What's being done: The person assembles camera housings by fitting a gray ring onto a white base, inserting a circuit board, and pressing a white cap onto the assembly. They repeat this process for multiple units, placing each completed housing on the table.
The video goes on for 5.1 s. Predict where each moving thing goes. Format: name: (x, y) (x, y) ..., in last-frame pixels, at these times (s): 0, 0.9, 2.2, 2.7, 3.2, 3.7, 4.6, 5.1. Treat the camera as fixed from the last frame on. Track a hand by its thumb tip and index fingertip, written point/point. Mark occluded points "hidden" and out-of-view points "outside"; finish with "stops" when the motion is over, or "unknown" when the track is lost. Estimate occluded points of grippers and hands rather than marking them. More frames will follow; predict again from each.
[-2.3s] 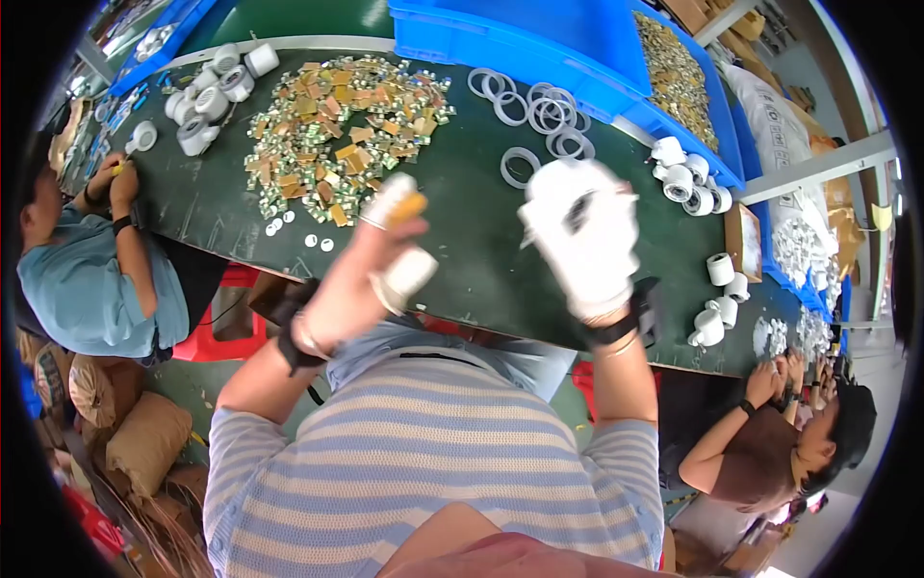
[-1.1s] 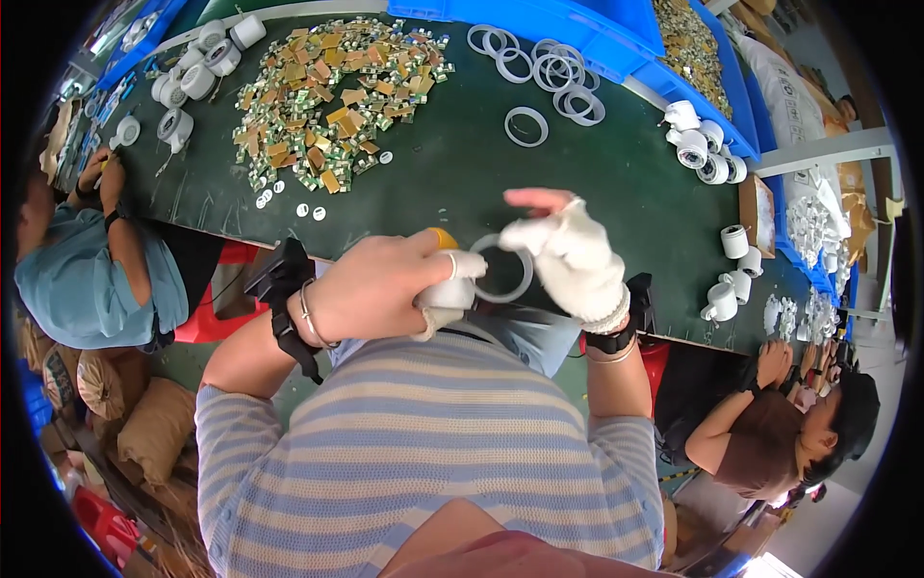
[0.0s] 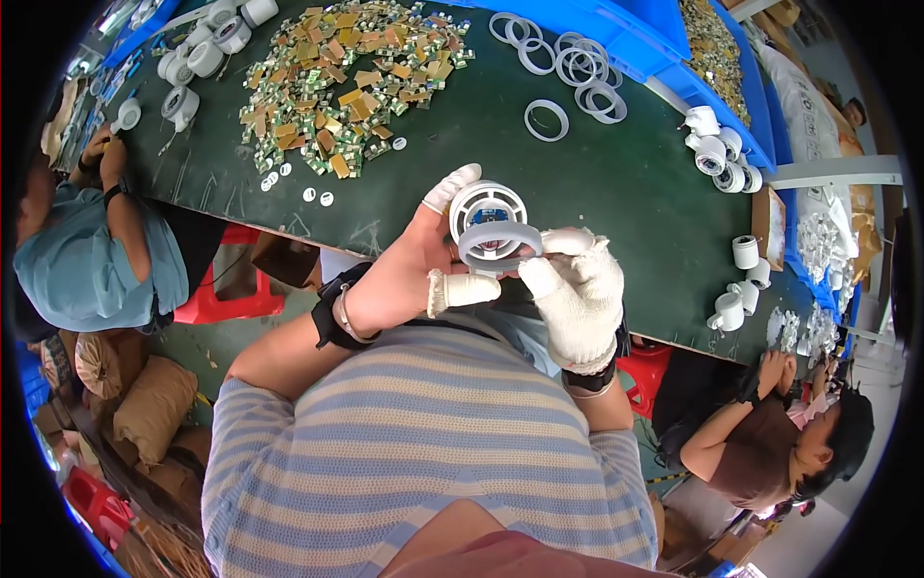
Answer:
white camera housing: (487, 220) (474, 277) (524, 237) (508, 273) (505, 274) (503, 274) (335, 188) (194, 82)
gray plastic ring: (500, 246) (469, 286) hidden hidden hidden hidden hidden hidden
small green circuit board: hidden hidden (465, 199) (481, 239) (481, 253) (481, 252) hidden hidden
left hand: (488, 296)/(473, 168) (493, 317)/(519, 244) (454, 212)/(455, 187) (463, 246)/(469, 217) (470, 267)/(480, 242) (463, 267)/(466, 245) (267, 176)/(262, 154) (349, 165)/(324, 102)
right hand: (522, 270)/(534, 250) (475, 266)/(495, 224) (546, 236)/(546, 228) (502, 257)/(506, 243) (498, 262)/(504, 249) (498, 266)/(501, 253) (535, 221)/(542, 198) (675, 158)/(706, 146)

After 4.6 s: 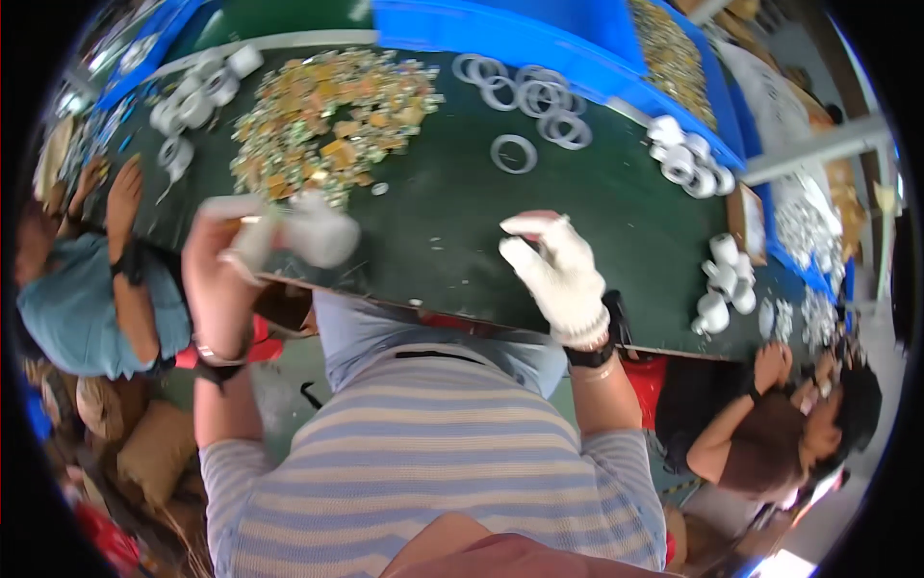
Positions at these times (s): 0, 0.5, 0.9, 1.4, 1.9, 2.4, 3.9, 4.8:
white camera housing: (323, 236) (193, 136) stops
white camera housing: (679, 165) (668, 164) (529, 237) (502, 277) (429, 241) (454, 246) (501, 271) (570, 243)
gray plastic ring: (514, 153) (514, 153) (514, 153) (512, 154) (516, 158) (479, 276) (519, 275) (581, 235)
left hand: (263, 226)/(257, 206) (335, 213)/(309, 156) (470, 287)/(469, 208) (479, 261)/(480, 230) (398, 213)/(442, 220) (438, 255)/(444, 208) (422, 319)/(390, 194) (405, 226)/(413, 210)
right hand: (507, 252)/(512, 230) (645, 173)/(674, 156) (516, 267)/(543, 208) (499, 162)/(508, 153) (532, 180)/(533, 165) (508, 293)/(503, 274) (510, 242)/(508, 241) (556, 269)/(563, 260)

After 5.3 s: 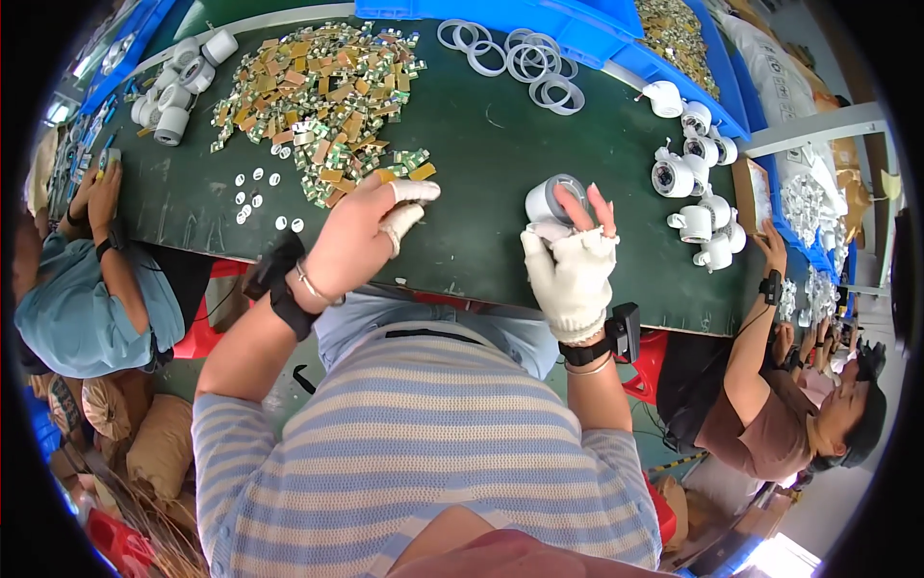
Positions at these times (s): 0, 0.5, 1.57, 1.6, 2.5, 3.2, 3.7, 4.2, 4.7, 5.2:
white camera housing: (556, 207) (495, 256) (491, 265) (491, 265) (488, 267) (462, 259) (203, 209) (138, 153) stops
white camera housing: (673, 176) (673, 176) (673, 176) (673, 176) (673, 176) (673, 176) (673, 176) (673, 179) (439, 152) (416, 233)
small green circuit board: hidden (457, 242) (456, 271) (456, 269) (458, 280) (450, 275) hidden hidden hidden hidden
left hand: (413, 219)/(422, 194) (442, 250)/(448, 220) (448, 282)/(449, 259) (448, 282)/(448, 258) (444, 291)/(450, 272) (441, 289)/(444, 271) (177, 188)/(175, 172) (401, 258)/(397, 194) (436, 261)/(440, 207) (431, 274)/(406, 182)
right hand: (535, 235)/(539, 228) (474, 256)/(480, 248) (482, 270)/(480, 258) (480, 268)/(479, 256) (477, 280)/(479, 271) (464, 284)/(465, 270) (513, 235)/(510, 212) (639, 175)/(650, 163) (484, 175)/(494, 125) (442, 223)/(429, 196)

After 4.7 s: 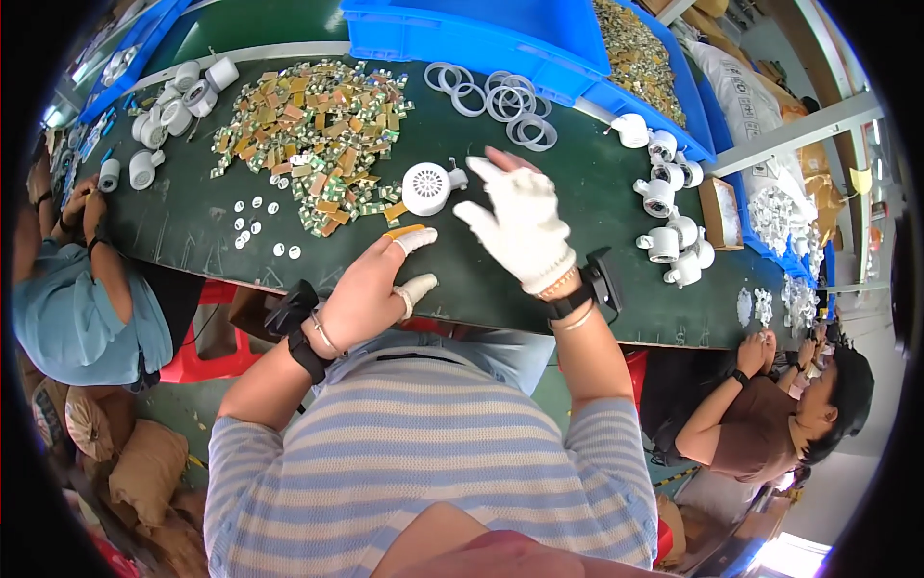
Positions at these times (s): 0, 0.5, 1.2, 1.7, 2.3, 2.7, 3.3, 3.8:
white camera housing: (427, 188) (409, 258) (378, 272) (402, 284) (425, 259) (427, 269) (440, 287) (506, 256)
gray plastic ring: hidden hidden (478, 214) (443, 267) (437, 291) (441, 296) (448, 299) (511, 253)
left hand: (423, 287)/(427, 237) (421, 296)/(398, 214) (400, 304)/(395, 231) (396, 314)/(426, 270) (426, 325)/(416, 224) (432, 335)/(416, 229) (450, 335)/(447, 258) (400, 247)/(397, 212)
right hand: (467, 209)/(476, 164) (431, 250)/(418, 227) (486, 251)/(488, 243) (486, 287)/(486, 263) (466, 306)/(459, 282) (470, 308)/(466, 286) (444, 299)/(454, 247) (491, 232)/(497, 218)

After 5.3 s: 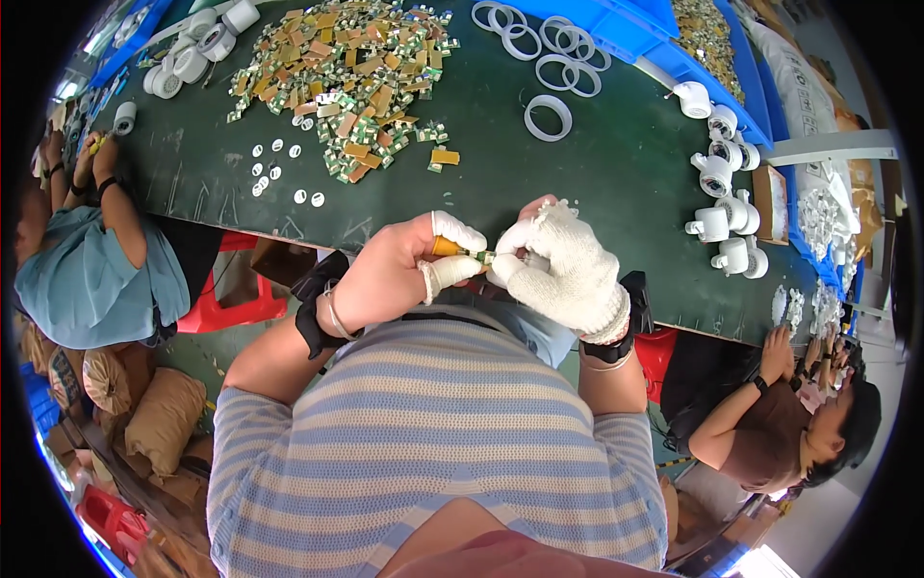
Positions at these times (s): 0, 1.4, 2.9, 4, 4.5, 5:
white camera housing: (525, 264) (196, 160) (171, 96) stops
white camera housing: (710, 224) (710, 224) (468, 204) (488, 263) (561, 209) (561, 203)
gray plastic ring: (547, 118) (547, 118) (485, 248) (482, 274) (571, 207) (574, 196)
left hand: (467, 266)/(478, 243) (168, 146)/(167, 128) (449, 249)/(454, 160) (503, 309)/(518, 232) (445, 220)/(454, 189) (440, 162)/(450, 142)
right hand: (506, 264)/(508, 255) (517, 248)/(512, 240) (525, 262)/(514, 234) (484, 243)/(492, 213) (569, 166)/(580, 158) (529, 231)/(538, 220)

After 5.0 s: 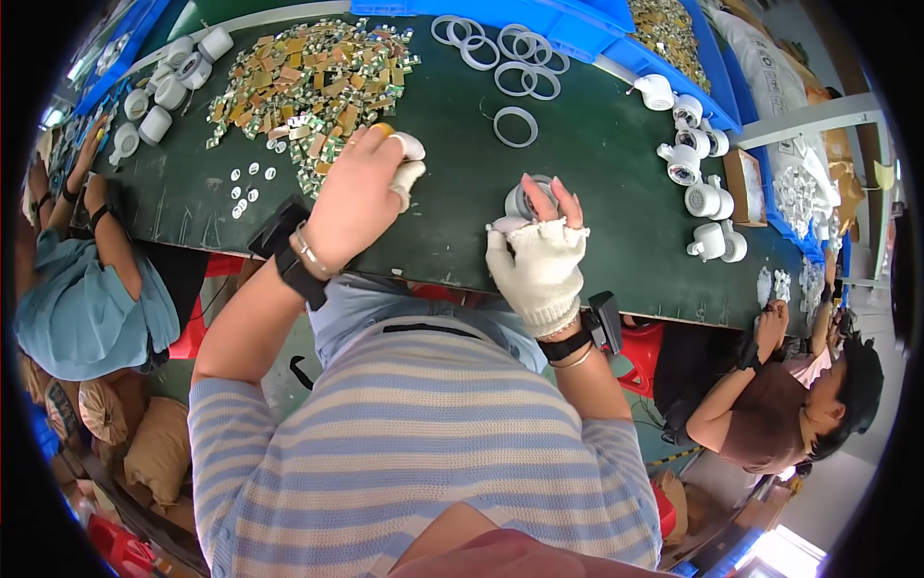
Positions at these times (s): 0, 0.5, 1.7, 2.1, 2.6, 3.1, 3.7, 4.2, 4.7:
white camera housing: (530, 207) (495, 260) (471, 250) (460, 248) (181, 109) hidden hidden hidden hidden
white camera housing: (707, 241) (707, 241) (707, 241) (707, 241) (707, 241) (707, 241) (524, 223) (479, 261) (482, 220)
small green circuit board: hidden (452, 245) (453, 269) (438, 252) hidden hidden hidden hidden hidden
left hand: (407, 174)/(416, 154) (433, 252)/(437, 223) (437, 278)/(440, 259) (417, 263)/(420, 241) (190, 111)/(184, 100) (287, 101)/(277, 87) (484, 276)/(488, 195) (473, 280)/(513, 229) (483, 294)/(469, 140)
right hand: (498, 235)/(506, 223) (469, 259)/(472, 249) (461, 276)/(470, 259) (451, 268)/(453, 252) (483, 250)/(481, 232) (599, 241)/(603, 230) (481, 249)/(531, 184) (468, 240)/(453, 217) (439, 260)/(423, 225)

